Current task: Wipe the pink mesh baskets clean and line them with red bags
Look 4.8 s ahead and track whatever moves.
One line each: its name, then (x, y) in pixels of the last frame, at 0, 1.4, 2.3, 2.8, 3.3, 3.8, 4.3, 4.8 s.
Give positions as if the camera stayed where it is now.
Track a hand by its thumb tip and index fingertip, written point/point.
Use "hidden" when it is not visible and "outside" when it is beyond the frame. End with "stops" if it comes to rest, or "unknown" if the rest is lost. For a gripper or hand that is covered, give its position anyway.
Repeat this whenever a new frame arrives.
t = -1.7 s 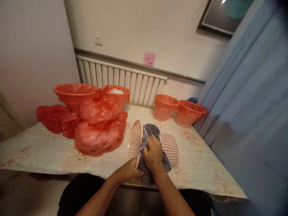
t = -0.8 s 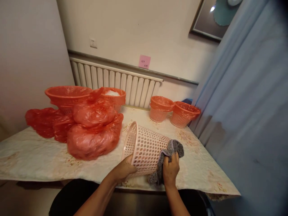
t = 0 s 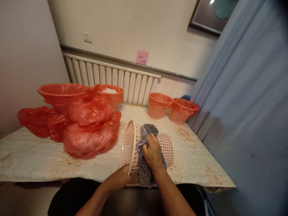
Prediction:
pale pink mesh basket: (146, 149) (146, 148) (143, 151) (150, 149) (156, 148) (159, 149) (157, 150) (156, 151)
gray cleaning cloth: (149, 151) (147, 152) (161, 156) (163, 156) (183, 162) (175, 183) (136, 182) (160, 165)
left hand: (140, 180)/(147, 167) (139, 177)/(148, 166) (143, 180)/(151, 177) unknown
right hand: (146, 142)/(141, 139) (141, 148)/(136, 141) (162, 152)/(160, 145) (160, 163)/(162, 151) (183, 157)/(183, 149) (177, 165)/(176, 159) (138, 171)/(136, 168) (155, 159)/(152, 160)

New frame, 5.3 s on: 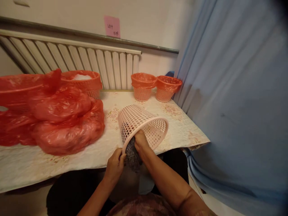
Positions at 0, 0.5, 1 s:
gray cleaning cloth: (132, 154) (137, 146) (133, 154)
right hand: (129, 132)/(125, 129) (132, 150)/(126, 144) (133, 144)/(129, 137)

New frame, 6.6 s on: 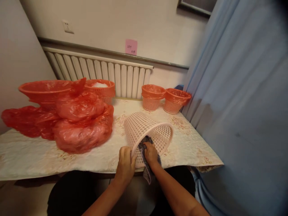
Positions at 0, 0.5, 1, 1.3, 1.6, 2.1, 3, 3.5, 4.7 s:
pale pink mesh basket: (147, 136) (145, 136) (141, 138) (142, 138) (142, 138) (138, 139) (139, 138) (138, 140) (145, 137)
gray cleaning cloth: (148, 155) (137, 164) (148, 158) (149, 158) (144, 160) (139, 163) (132, 180) (141, 159) (143, 157)
left hand: (134, 155)/(135, 153) (133, 161)/(134, 164) (134, 157)/(134, 163) (134, 166)/(133, 169) (134, 167)/(134, 169) (131, 160)/(132, 165) (133, 158)/(133, 163) (128, 164)/(126, 169) (136, 163)/(135, 166)
right hand: (148, 150)/(144, 143) (136, 143)/(135, 137) (142, 152)/(138, 150) (144, 150)/(139, 147) (142, 152)/(137, 145) (135, 157)/(130, 154) (129, 151)/(126, 147) (140, 155)/(134, 151) (144, 154)/(139, 147)

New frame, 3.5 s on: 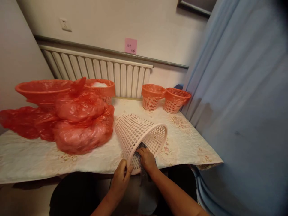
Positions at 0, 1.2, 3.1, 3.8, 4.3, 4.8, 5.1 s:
pale pink mesh basket: (140, 140) (147, 137) (145, 139) (142, 139) (142, 139) (142, 141) (141, 143)
gray cleaning cloth: (143, 159) (145, 157) hidden hidden (155, 167) (170, 143) (166, 161)
left hand: (131, 165)/(129, 169) (139, 163)/(138, 166) (130, 162)/(133, 145) (128, 164)/(132, 148) (121, 157)/(125, 144) (120, 149)/(123, 138) (120, 132)/(116, 123)
right hand: (142, 154)/(136, 151) (146, 153)/(140, 146) unknown

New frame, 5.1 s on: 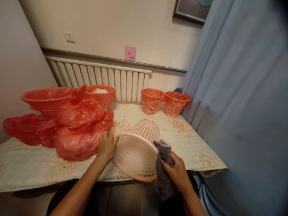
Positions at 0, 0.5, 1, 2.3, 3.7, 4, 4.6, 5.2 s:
pale pink mesh basket: (139, 149) (143, 141) (145, 143) (142, 147) (142, 146) (143, 144) (142, 146) (141, 146)
gray cleaning cloth: (164, 168) (152, 175) (148, 142) (159, 148) (164, 147) (140, 147) (142, 144) (167, 147)
left hand: (118, 138)/(115, 128) (143, 143)/(141, 135) (139, 147)/(140, 146) (131, 166)/(134, 165) (133, 164)/(135, 166) (131, 167)/(134, 163) (137, 167)/(138, 160) (139, 169)/(143, 149)
right hand: (163, 159)/(160, 151) (154, 165)/(151, 161) (145, 144)/(138, 138) (157, 139)/(154, 131) (164, 148)/(161, 141) (135, 154)/(131, 140) (136, 143)/(131, 133) (169, 140)/(166, 138)

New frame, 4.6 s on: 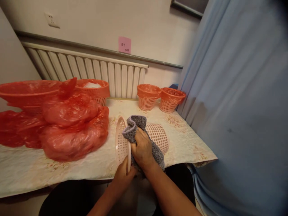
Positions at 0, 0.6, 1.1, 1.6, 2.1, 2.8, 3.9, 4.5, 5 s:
pale pink mesh basket: (141, 143) (140, 144) (140, 142) (138, 142) (136, 143) (138, 143) (137, 142) (137, 144) (134, 144)
gray cleaning cloth: (142, 141) (165, 143) (143, 144) (144, 141) (162, 142) (143, 141) (148, 147) (143, 143) (157, 140)
left hand: (136, 165)/(137, 157) (139, 167)/(142, 146) (140, 172)/(144, 154) (141, 170)/(144, 153) (142, 169)/(147, 147) (142, 175)/(147, 159) (139, 167)/(144, 144) (138, 176)/(145, 163) (144, 169)/(147, 146)
right hand: (135, 141)/(129, 130) (167, 137)/(164, 135) (139, 153)/(133, 139) (139, 146)/(133, 134) (163, 134)/(161, 134) (139, 140)/(132, 131) (148, 153)/(143, 144) (139, 146)/(131, 134) (156, 133)/(152, 130)

